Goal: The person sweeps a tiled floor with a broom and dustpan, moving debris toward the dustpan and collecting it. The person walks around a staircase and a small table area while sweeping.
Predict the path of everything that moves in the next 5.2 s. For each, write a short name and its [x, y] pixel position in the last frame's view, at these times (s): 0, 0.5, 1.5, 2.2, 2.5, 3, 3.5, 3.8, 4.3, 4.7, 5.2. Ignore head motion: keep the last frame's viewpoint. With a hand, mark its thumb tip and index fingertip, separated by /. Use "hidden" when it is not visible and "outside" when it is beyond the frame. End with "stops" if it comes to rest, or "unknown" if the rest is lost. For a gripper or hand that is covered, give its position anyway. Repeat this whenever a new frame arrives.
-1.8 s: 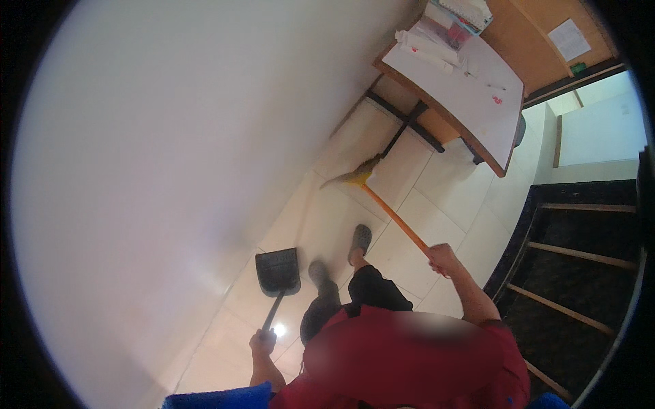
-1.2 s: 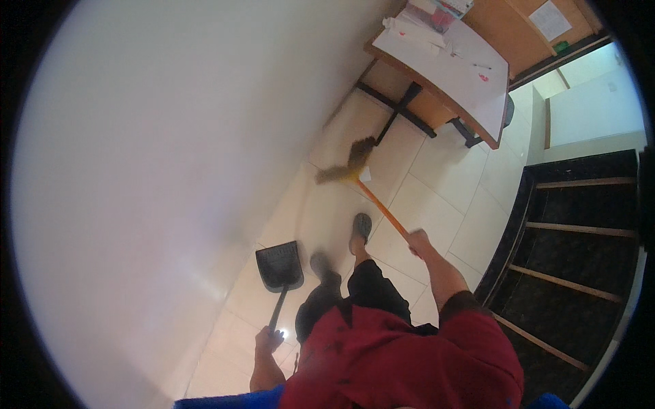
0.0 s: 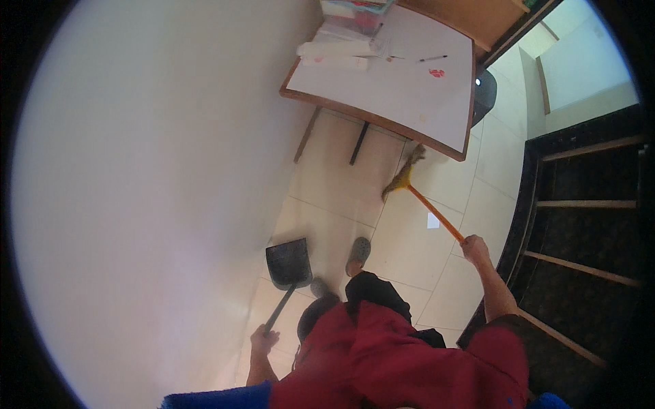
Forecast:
orange-handled broom with yellow head: [417, 194] [402, 187] [437, 235] [399, 226] [461, 239] [467, 257] [493, 311] outside outside [452, 370] outside
black long-handled dustpan: [290, 270] [305, 264] [308, 271] [311, 262] [321, 262] [353, 266] [401, 258] [416, 253] [421, 235] stops
left hand: [263, 326]/[266, 321] [261, 324]/[264, 320] [281, 327]/[280, 320] [288, 325]/[287, 316] [291, 323]/[291, 312] [327, 329]/[324, 318] [396, 305]/[388, 294] [409, 272]/[402, 270] [460, 272]/[459, 246] [458, 274]/[450, 263] [450, 263]/[451, 245]
right hand: [462, 241]/[465, 241] [458, 226]/[461, 229] [483, 285]/[488, 287] [460, 277]/[463, 277] [491, 284]/[495, 285] [503, 303]/[503, 304] [497, 400]/[499, 401] outside outside outside outside

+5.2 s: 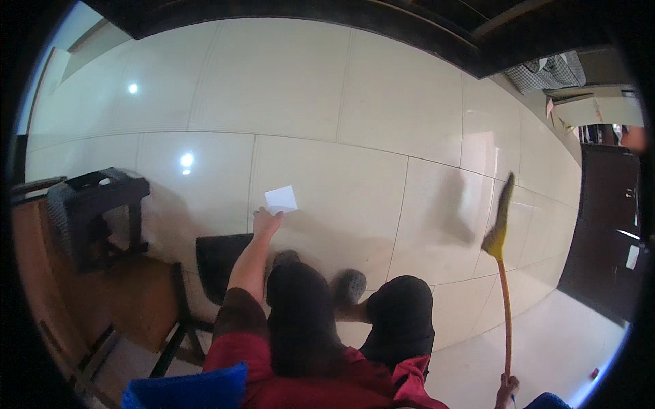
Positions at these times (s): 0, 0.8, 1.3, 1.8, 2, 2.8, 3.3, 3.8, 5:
orange-handled broom with yellow head: [503, 274] [489, 207] [422, 181] [460, 352] [443, 354] [402, 216] [513, 263] [434, 117] outside
small white paper square: [280, 199] [276, 203] [151, 240] hidden [110, 406] [126, 406] hidden hidden hidden
left hand: [282, 215]/[262, 206] [277, 215]/[263, 197] [169, 251]/[133, 228] unknown
right hand: [505, 374]/[506, 384] [542, 283]/[546, 287] [511, 297]/[511, 297] [477, 381]/[480, 381] [452, 380]/[455, 380] [478, 342]/[477, 342] [509, 278]/[509, 283] [500, 224]/[491, 220] [579, 101]/[556, 83]

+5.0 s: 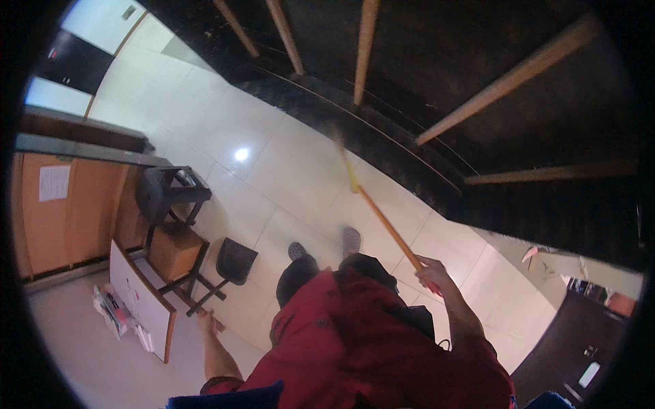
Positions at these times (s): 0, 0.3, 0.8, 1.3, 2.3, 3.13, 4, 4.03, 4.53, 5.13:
orange-handled broom with yellow head: [369, 200] [431, 216] [306, 164] [327, 220] [254, 195] [190, 170] [202, 138] [201, 133] [168, 126] [145, 101]
black long-handled dustpan: [234, 264] [234, 264] [234, 264] [233, 266] [246, 263] [240, 256] [228, 228] [227, 222] [184, 160] [168, 144]
left hand: [211, 311]/[204, 307] [199, 314]/[187, 314] [189, 315]/[177, 317] [190, 311]/[184, 329] [218, 310]/[219, 316] [214, 320]/[216, 324] [195, 292]/[198, 294] [192, 288]/[195, 290] [121, 243]/[123, 246] [111, 213]/[113, 215]
right hand: [417, 274]/[416, 257] [440, 253]/[441, 248] [325, 193]/[326, 191] [350, 260]/[351, 255] [288, 245]/[293, 234] [221, 198]/[221, 194] [224, 124]/[225, 124] [222, 118]/[224, 118] [192, 106]/[194, 109] [166, 97]/[169, 96]

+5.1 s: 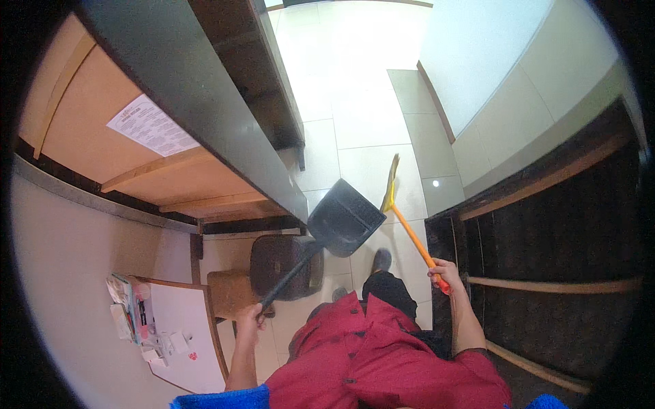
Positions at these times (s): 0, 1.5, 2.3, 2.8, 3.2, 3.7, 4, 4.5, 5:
orange-handled broom with yellow head: [399, 215] [282, 125] [214, 146] [245, 166] [290, 156] [312, 138] [336, 133] [324, 167] [346, 180]
black long-handled dustpan: [342, 222] [309, 168] [317, 173] [353, 180] [358, 190] [372, 209] [385, 206] [399, 195] [408, 194]
left hand: [259, 305]/[260, 310] [315, 224]/[321, 232] [392, 180]/[394, 185] [416, 161]/[420, 159] [411, 194]/[414, 192] [420, 210]/[422, 207] [428, 200]/[430, 197] [437, 182]/[437, 178] [439, 175]/[438, 170]
right hand: [431, 270]/[428, 261] [337, 118]/[329, 119] [261, 132]/[254, 132] [274, 151]/[274, 152] [307, 129]/[307, 131] [347, 95]/[342, 98] [350, 121]/[350, 120] [336, 125]/[328, 132] [347, 149]/[345, 154]

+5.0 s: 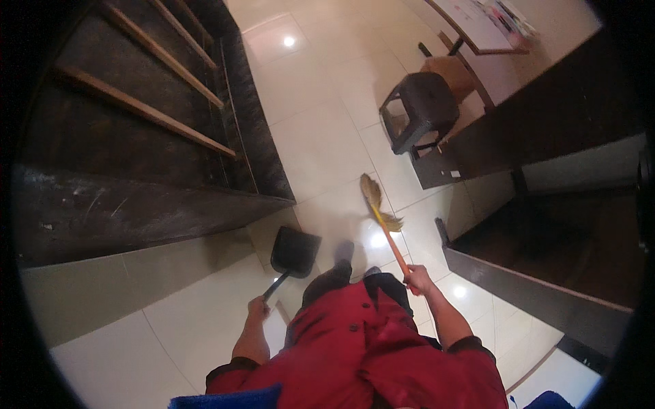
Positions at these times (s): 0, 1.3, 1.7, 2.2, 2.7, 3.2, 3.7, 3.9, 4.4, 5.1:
orange-handled broom with yellow head: [389, 236] [332, 157] [358, 138] [346, 210] [371, 228] [333, 221] [309, 257] [330, 224] [336, 212] [281, 217]
black long-handled dustpan: [294, 256] [293, 258] [290, 258] [291, 262] [288, 274] [285, 276] [282, 276] [280, 277] [284, 272] [276, 276]
left hand: [260, 294]/[262, 300] [279, 316]/[282, 318] [280, 307]/[284, 311] [281, 303]/[285, 307] [283, 313]/[286, 316] [283, 312]/[287, 315] [283, 313]/[286, 314] [283, 318]/[287, 319] [281, 311]/[285, 312] [280, 317]/[284, 319]
right hand: [406, 279]/[404, 272] [392, 160]/[380, 158] [398, 165]/[394, 163] [410, 246]/[404, 233] [390, 254]/[389, 244] [388, 257]/[383, 241] [373, 274]/[364, 264] [405, 252]/[395, 235] [363, 237]/[362, 230] [320, 241]/[316, 230]

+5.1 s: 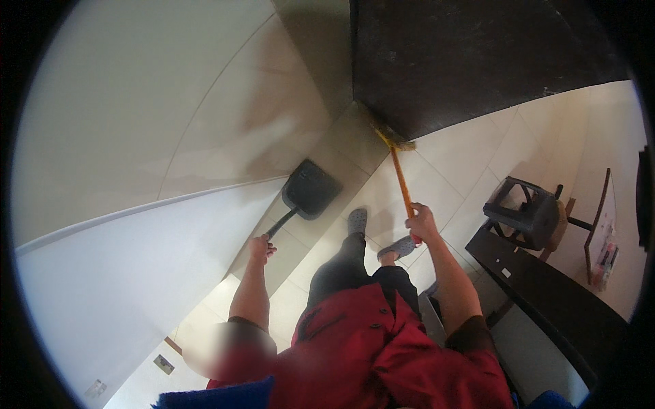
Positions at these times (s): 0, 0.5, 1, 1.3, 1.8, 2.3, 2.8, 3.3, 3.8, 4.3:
orange-handled broom with yellow head: [396, 161] [372, 185] [390, 214] [372, 212] [417, 252] [358, 226] [346, 218] [372, 194] [318, 244] [370, 214]
black long-handled dustpan: [308, 193] [303, 186] [308, 193] [308, 196] [304, 206] [298, 207] [287, 220] [283, 219] [275, 232] [279, 229]
left hand: [267, 235]/[269, 240] [268, 222]/[269, 226] [270, 226]/[272, 231] [266, 222]/[269, 227] [266, 234]/[268, 237] [265, 235]/[267, 238] [254, 253]/[257, 256] [254, 260]/[256, 262] [252, 265]/[255, 268] [256, 266]/[257, 266]
right hand: [408, 223]/[410, 208] [423, 277]/[424, 254] [398, 271]/[400, 261] [408, 284]/[409, 267] [409, 288]/[410, 287] [395, 308]/[398, 287] [364, 271]/[366, 263] [400, 272]/[404, 250] [361, 298]/[357, 284] [372, 277]/[377, 261]

